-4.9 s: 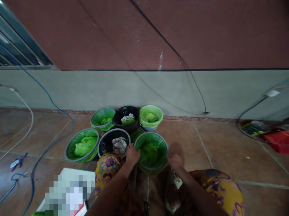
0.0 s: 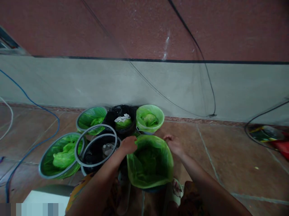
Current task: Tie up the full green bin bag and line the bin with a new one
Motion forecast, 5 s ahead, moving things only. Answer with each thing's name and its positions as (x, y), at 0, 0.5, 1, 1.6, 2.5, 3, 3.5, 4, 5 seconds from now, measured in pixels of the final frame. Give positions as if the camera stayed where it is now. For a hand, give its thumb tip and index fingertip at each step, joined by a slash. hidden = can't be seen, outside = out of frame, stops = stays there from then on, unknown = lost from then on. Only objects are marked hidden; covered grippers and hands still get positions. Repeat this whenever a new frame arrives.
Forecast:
full green bin bag: (150, 162) (149, 164) (151, 164) (152, 161) (150, 159) (151, 160) (151, 165) (148, 165) (150, 169)
left hand: (135, 144)/(136, 139) (134, 146)/(136, 143) (131, 141)/(133, 139) (136, 137)/(137, 139) (140, 137)/(142, 139) (149, 135)/(150, 138) (159, 138)/(157, 142) (159, 140)/(162, 142) (162, 154)/(163, 161)
right hand: (165, 140)/(163, 139) (166, 145)/(164, 146) (169, 145)/(167, 142) (171, 143)/(169, 139) (161, 167)/(160, 169) (162, 152)/(159, 157) (163, 145)/(159, 144) (160, 143)/(158, 150) unknown

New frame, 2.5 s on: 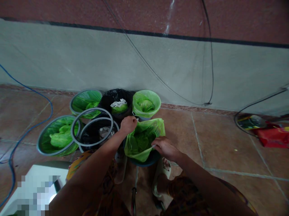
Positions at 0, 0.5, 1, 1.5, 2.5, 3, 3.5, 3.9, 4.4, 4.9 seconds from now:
full green bin bag: (144, 140) (145, 140) (143, 143) (141, 144) (143, 148) (142, 147) (142, 148) (143, 145) stops
left hand: (135, 121)/(136, 123) (144, 118)/(145, 121) (153, 119)/(151, 123) (153, 122)/(156, 125) (155, 135)/(155, 142) (152, 134)/(151, 136) (154, 132)/(155, 133) (153, 128)/(154, 129) (152, 126)/(152, 127) (143, 131)/(141, 133)
right hand: (153, 146)/(153, 149) (154, 133)/(152, 138) (156, 126)/(153, 126) (153, 125)/(151, 132) unknown

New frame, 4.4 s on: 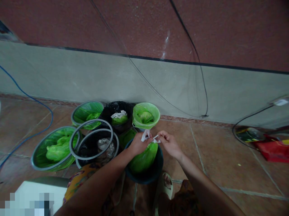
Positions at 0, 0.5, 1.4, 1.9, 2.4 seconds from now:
left hand: (152, 139)/(152, 140) (143, 143)/(141, 146) (154, 143)/(153, 147) (152, 144)/(150, 144) (149, 145)/(152, 145)
right hand: (158, 136)/(157, 139) (161, 146)/(159, 149) (151, 145)/(147, 142) (152, 146)/(154, 151) (155, 145)/(150, 146)

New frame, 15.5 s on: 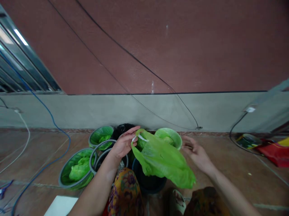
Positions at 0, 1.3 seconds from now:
new green bin bag: (162, 158) (159, 174)
left hand: (136, 137)/(139, 128) (140, 145)/(134, 152)
right hand: (183, 146)/(183, 137) (180, 150)/(178, 147)

